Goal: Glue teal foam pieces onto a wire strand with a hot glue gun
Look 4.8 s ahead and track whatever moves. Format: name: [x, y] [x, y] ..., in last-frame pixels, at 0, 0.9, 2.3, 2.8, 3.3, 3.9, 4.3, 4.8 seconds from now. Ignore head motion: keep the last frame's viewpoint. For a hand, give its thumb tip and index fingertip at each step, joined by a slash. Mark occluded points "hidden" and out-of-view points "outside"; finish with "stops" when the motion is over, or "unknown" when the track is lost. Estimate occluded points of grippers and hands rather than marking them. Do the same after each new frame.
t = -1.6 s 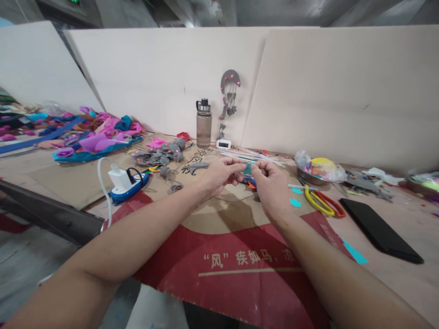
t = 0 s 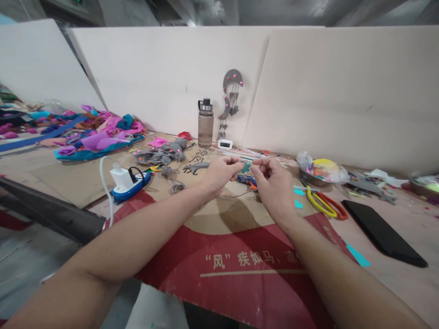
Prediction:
teal foam piece: [246, 168] [247, 167] [249, 166] [254, 163] [255, 162] [252, 165] [245, 173] [243, 172]
thin dark wire strand: [233, 196] [234, 195] [227, 196] [219, 193] [212, 193] [218, 195] stops
left hand: [247, 165]/[241, 169] [244, 167]/[244, 168] [249, 172]/[246, 173] [235, 166]/[239, 164] [224, 159]/[224, 162] [226, 156]/[219, 164] [223, 154]/[216, 161] [231, 159]/[232, 163]
right hand: [254, 168]/[254, 166] [254, 167]/[252, 169] [257, 167]/[257, 172] [260, 163]/[270, 171] [261, 161]/[269, 171] [257, 160]/[264, 173] [249, 169]/[254, 177] [248, 170]/[251, 176]

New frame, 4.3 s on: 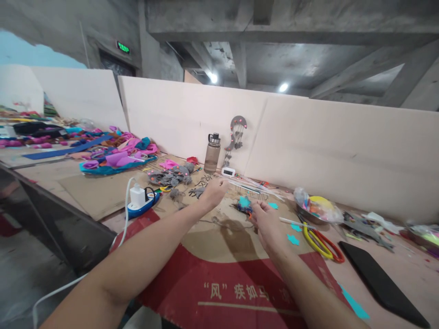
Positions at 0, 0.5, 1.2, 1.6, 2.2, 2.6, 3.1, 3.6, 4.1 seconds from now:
left hand: [227, 183]/[221, 189] [234, 189]/[234, 192] [232, 194]/[231, 192] [230, 195]/[229, 192] [234, 192]/[235, 191] [241, 198]/[244, 200] [247, 202]/[246, 202] [247, 202]/[246, 202] [242, 201]/[241, 201]
right hand: [248, 200]/[253, 208] [248, 201]/[250, 207] [248, 202]/[249, 207] [248, 203]/[248, 208] [249, 203]/[249, 207] [250, 202]/[249, 206] [250, 201]/[250, 206] [249, 201]/[248, 205] [247, 201]/[245, 202]

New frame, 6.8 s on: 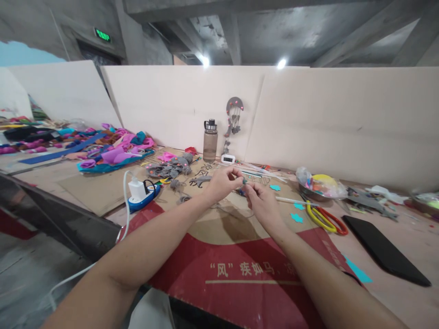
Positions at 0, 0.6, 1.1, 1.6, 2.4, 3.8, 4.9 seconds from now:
teal foam piece: [244, 181] [207, 147] [220, 151] [224, 155] [227, 158] stops
thin dark wire strand: [219, 205] [204, 182] [208, 190] [215, 189] [221, 189] stops
blue hot glue gun: [242, 192] [242, 192] [252, 194] [260, 171] hidden [260, 168] [260, 167]
left hand: [242, 180]/[241, 179] [205, 142]/[202, 148] [218, 147]/[212, 151] [228, 157]/[219, 150] [229, 161]/[224, 158] [235, 163]/[227, 161] [235, 162]/[227, 160]
right hand: [246, 185]/[245, 194] [242, 188]/[239, 196] [255, 202]/[261, 206] [256, 188]/[257, 180] unknown

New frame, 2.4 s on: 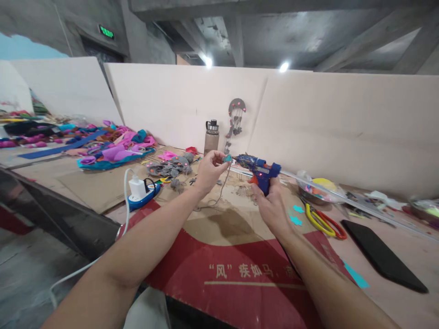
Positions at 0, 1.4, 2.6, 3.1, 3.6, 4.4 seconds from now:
teal foam piece: [228, 159] [231, 160] [230, 159] [230, 159] [234, 162] [244, 180]
thin dark wire strand: [222, 190] [223, 189] [224, 189] [223, 188] [225, 190] [235, 204]
blue hot glue gun: hidden [262, 170] [262, 170] [262, 170] [268, 173] [254, 193]
left hand: [230, 162]/[225, 159] [236, 164]/[228, 162] [236, 163]/[228, 161] [234, 163]/[228, 160] [235, 164]/[230, 163] [240, 182]/[243, 179]

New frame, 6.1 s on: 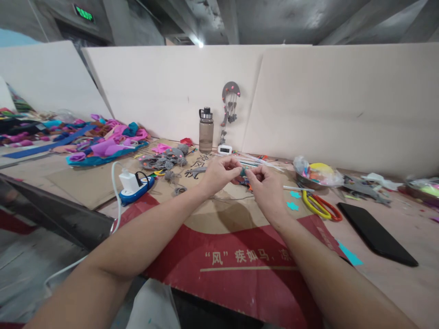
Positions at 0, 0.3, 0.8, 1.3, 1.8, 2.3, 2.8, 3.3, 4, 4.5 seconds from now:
thin dark wire strand: [233, 197] [235, 199] [235, 199] [236, 198] [233, 200] [222, 194] [221, 189] [229, 195] [230, 195] [232, 193]
left hand: [242, 170]/[241, 171] [242, 172]/[240, 172] [243, 172]/[240, 172] [244, 174]/[244, 174] [239, 174]/[240, 175] [241, 166]/[240, 175] [231, 160]/[225, 172] [247, 176]/[244, 180] [245, 172]/[241, 173] [239, 162]/[235, 163]
right hand: [247, 170]/[249, 178] [247, 171]/[249, 178] [246, 170]/[245, 173] [247, 171]/[246, 176] [244, 173]/[243, 177] [245, 172]/[245, 178] [246, 172]/[247, 178] [248, 173]/[246, 177] [247, 174]/[248, 171] [240, 179]/[238, 184]

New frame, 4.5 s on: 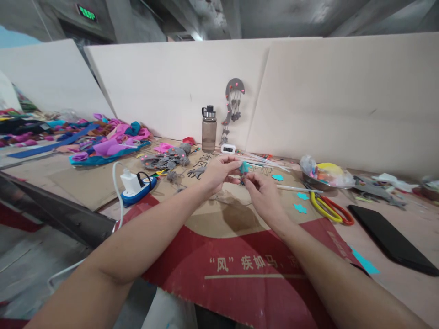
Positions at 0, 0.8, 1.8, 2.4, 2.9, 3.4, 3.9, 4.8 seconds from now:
teal foam piece: [244, 167] [227, 151] [233, 156] stops
thin dark wire strand: [237, 195] [226, 182] stops
blue hot glue gun: [255, 186] [257, 186] [270, 158] [260, 161] stops
left hand: [245, 162]/[240, 163] [224, 146]/[222, 148] [230, 152]/[229, 154] [232, 150]/[229, 152] stops
right hand: [246, 179]/[244, 185] [261, 193]/[268, 196] [258, 169]/[258, 170] [252, 172]/[252, 169] [252, 174]/[252, 172] [252, 173]/[253, 169] stops

